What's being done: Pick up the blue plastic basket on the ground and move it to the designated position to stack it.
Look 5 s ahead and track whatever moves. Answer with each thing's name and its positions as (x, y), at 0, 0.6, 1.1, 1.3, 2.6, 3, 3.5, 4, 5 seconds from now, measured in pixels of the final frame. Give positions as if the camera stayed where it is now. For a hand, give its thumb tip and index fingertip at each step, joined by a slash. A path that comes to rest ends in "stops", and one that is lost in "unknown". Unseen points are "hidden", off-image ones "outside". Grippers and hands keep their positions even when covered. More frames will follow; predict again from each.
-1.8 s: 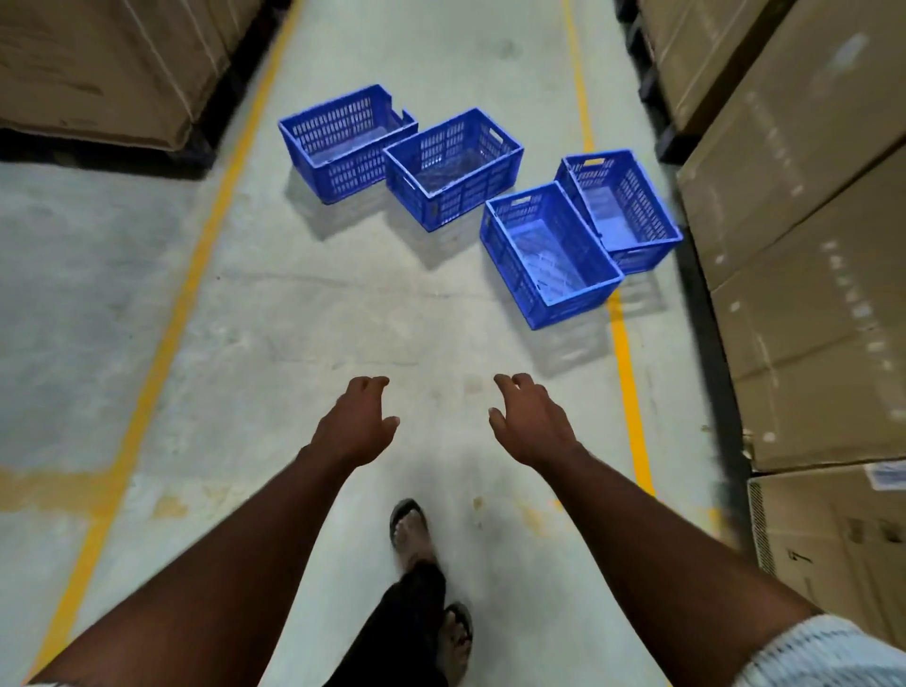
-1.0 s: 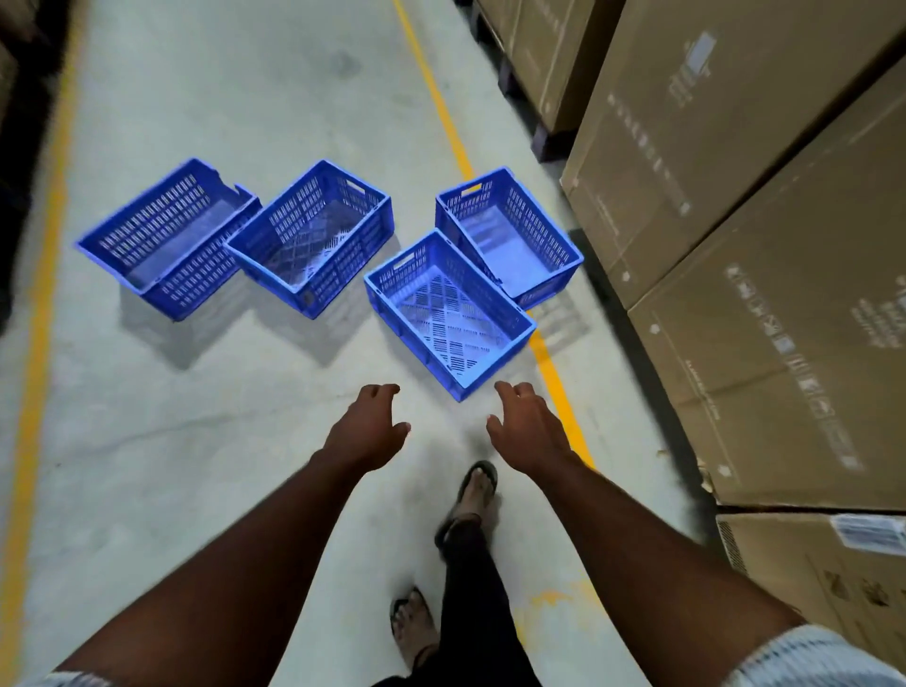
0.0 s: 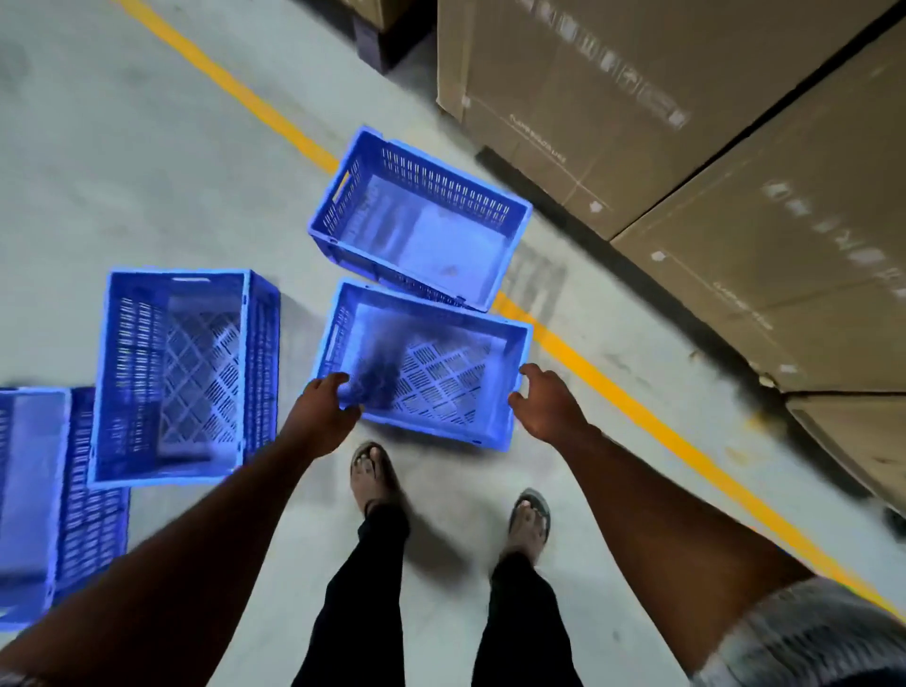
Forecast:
blue plastic basket with lattice bottom: (422, 364) (422, 364) (425, 363) (425, 363) (356, 475) (333, 662) outside outside outside
left hand: (358, 411)/(344, 382) (336, 360)/(321, 339) (343, 341)/(327, 335) (342, 335)/(326, 335) (168, 564)/(177, 579) outside outside outside outside
right hand: (513, 394)/(523, 371) (499, 386)/(514, 377) (506, 373)/(519, 375) (506, 368)/(514, 375) (467, 368)/(476, 358) (383, 503)/(392, 493) outside outside unknown

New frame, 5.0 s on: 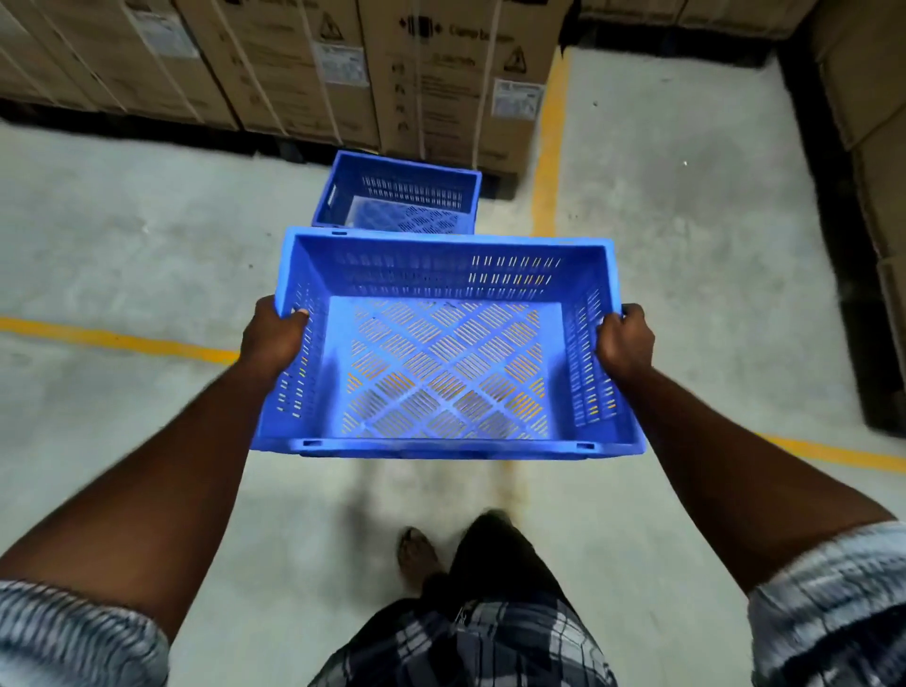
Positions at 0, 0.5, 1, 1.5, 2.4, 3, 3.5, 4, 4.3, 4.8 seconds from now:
blue plastic basket with lattice bottom: (447, 347) (392, 232) (375, 177) (374, 148) (395, 137) (392, 136) (391, 147) (388, 158) (389, 168) (385, 175)
left hand: (303, 310)/(295, 311) (269, 206)/(261, 220) (274, 156)/(263, 174) (296, 133)/(286, 138) (330, 119)/(324, 120) (313, 156)/(306, 125) (312, 158)/(309, 123) (312, 154)/(311, 127) (313, 154)/(312, 136) (308, 163)/(306, 152)
right hand: (616, 318)/(617, 314) (525, 192)/(529, 194) (479, 139)/(489, 143) (463, 126)/(468, 133) (471, 137)/(478, 136) (471, 169)/(478, 163) (473, 175)/(489, 149) (472, 176)/(482, 147) (473, 174)/(483, 154) (469, 172)/(477, 147)

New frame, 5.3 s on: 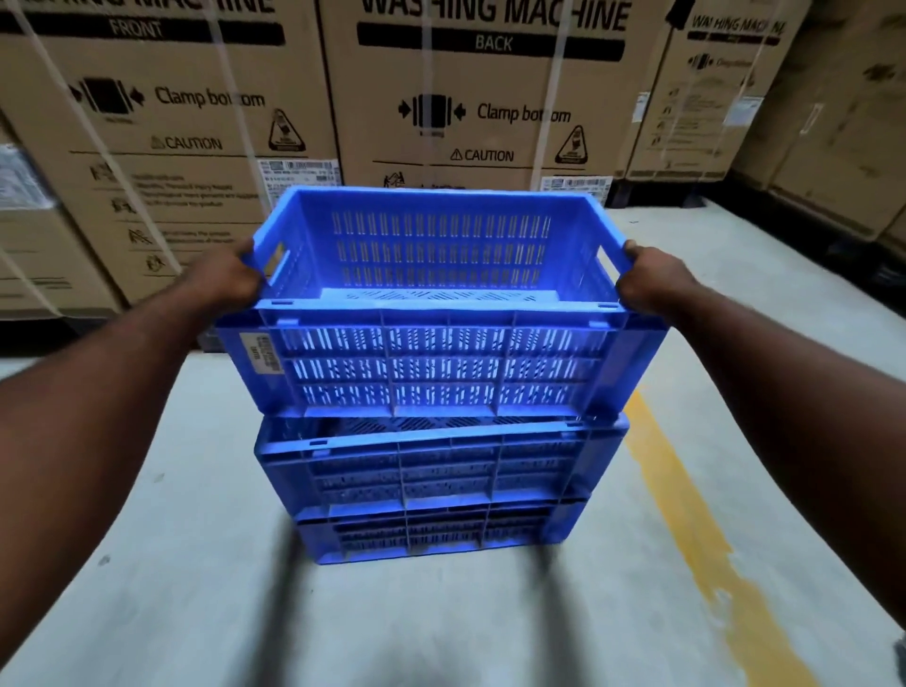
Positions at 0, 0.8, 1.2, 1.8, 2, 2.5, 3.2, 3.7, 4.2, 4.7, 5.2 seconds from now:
blue plastic basket with lattice bottom: (442, 303) (442, 307) (440, 292) (444, 314) (444, 313) (451, 317) (443, 327) (443, 327) (441, 325) (446, 325) (438, 312)
left hand: (257, 283)/(254, 240) (242, 284)/(250, 261) (246, 280)/(253, 257) (240, 299)/(246, 291) (233, 306)/(237, 297) (245, 307)/(253, 293) (231, 298)/(230, 288) (343, 339)/(314, 343) (320, 331)/(296, 340) (329, 360)/(310, 324) (336, 359)/(308, 328)
right hand: (631, 285)/(629, 249) (635, 276)/(633, 253) (614, 258)/(617, 228) (634, 273)/(629, 244) (627, 275)/(622, 243) (653, 293)/(649, 259) (648, 306)/(641, 281) (622, 305)/(624, 322) (572, 377)/(616, 331) (577, 384)/(618, 326) (581, 384)/(623, 321)

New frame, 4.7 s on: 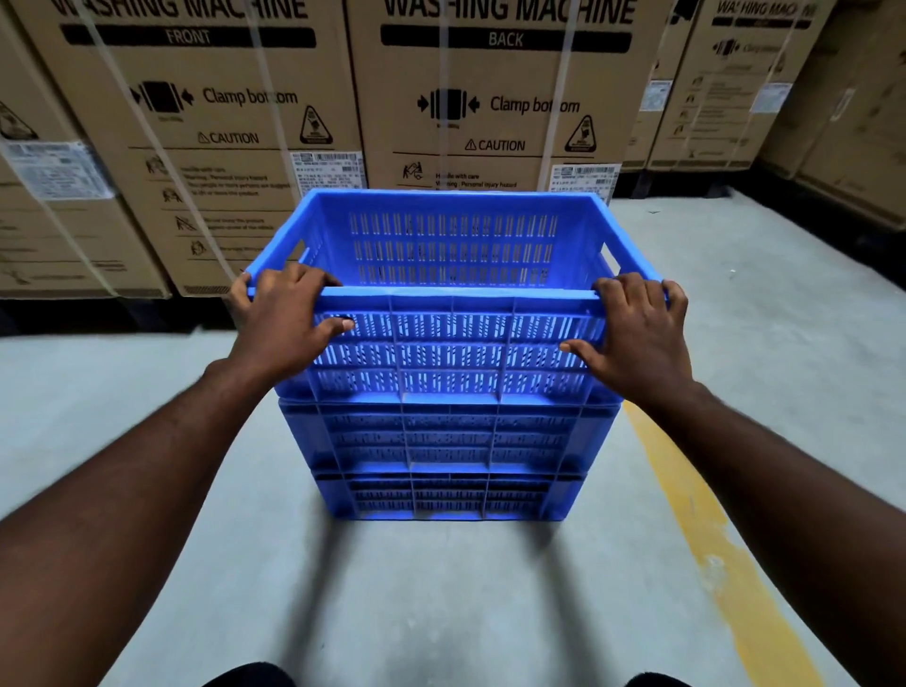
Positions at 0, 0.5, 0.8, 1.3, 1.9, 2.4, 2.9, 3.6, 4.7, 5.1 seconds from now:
left hand: (350, 319)/(335, 289) (356, 318)/(333, 291) (382, 317)/(364, 284) (416, 381)/(400, 305) unknown
right hand: (564, 343)/(601, 292) (568, 344)/(607, 288) (577, 351)/(611, 290) (645, 406)/(650, 333) unknown

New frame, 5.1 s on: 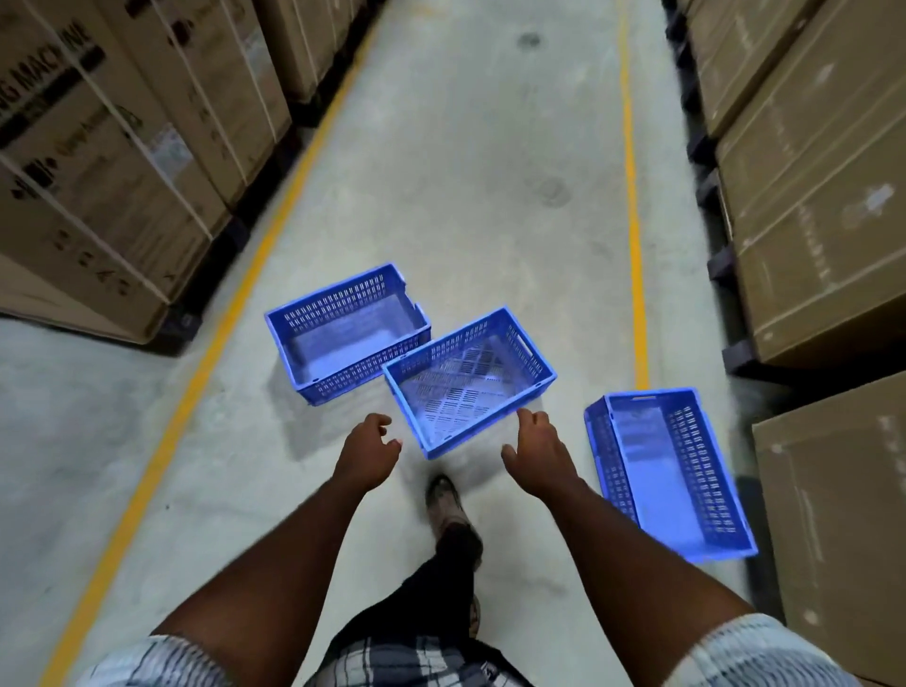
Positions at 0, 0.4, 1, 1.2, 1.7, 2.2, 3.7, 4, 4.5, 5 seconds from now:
blue plastic basket with lattice bottom: (469, 381) (469, 381) (469, 381) (469, 381) (464, 380) (465, 379) (467, 372) (464, 371) (431, 422) (338, 563)
left hand: (398, 442)/(388, 424) (425, 369)/(414, 359) (431, 386)/(419, 384) (427, 400)/(413, 398) (417, 402)/(400, 409) (413, 400)/(396, 404) (387, 396)/(383, 411) (380, 404)/(376, 421) (338, 490)/(339, 510) outside
right hand: (506, 447)/(520, 419) (517, 358)/(525, 341) (525, 351)/(533, 342) (526, 349)/(536, 343) (516, 348)/(526, 342) (512, 342)/(523, 334) (521, 311)/(528, 311) (518, 305)/(524, 303) (473, 332)/(480, 327) (365, 427)/(368, 418)

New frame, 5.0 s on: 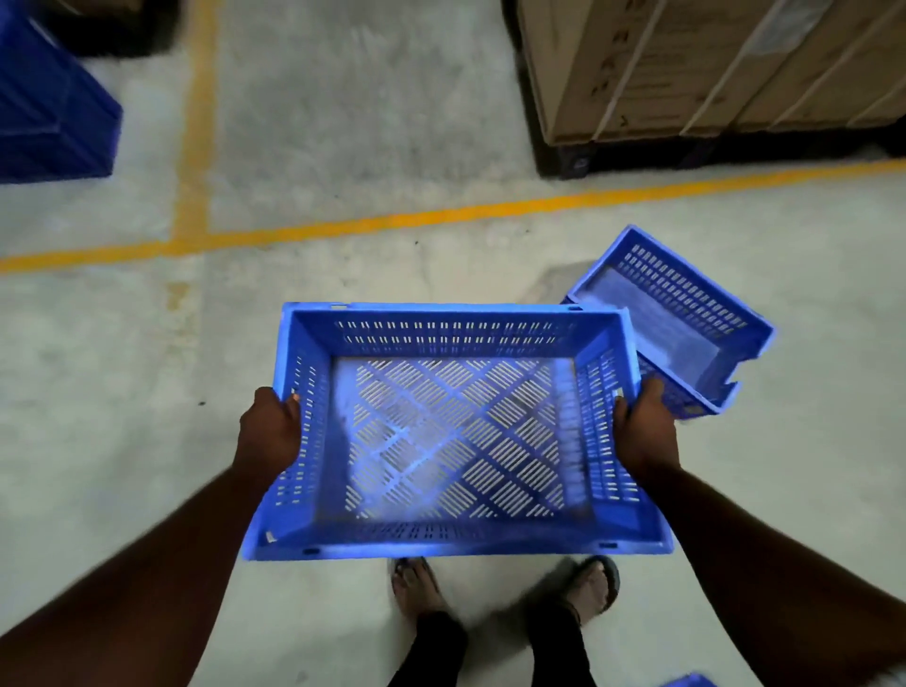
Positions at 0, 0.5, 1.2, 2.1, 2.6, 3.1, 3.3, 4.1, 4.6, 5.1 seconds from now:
blue plastic basket with lattice bottom: (457, 432) (290, 328) (50, 200) outside outside outside outside outside outside outside
left hand: (292, 396)/(275, 412) (90, 337)/(74, 352) outside outside outside outside outside outside outside outside
right hand: (622, 402)/(635, 400) (460, 255)/(473, 246) (225, 110)/(211, 51) outside outside outside outside outside outside outside

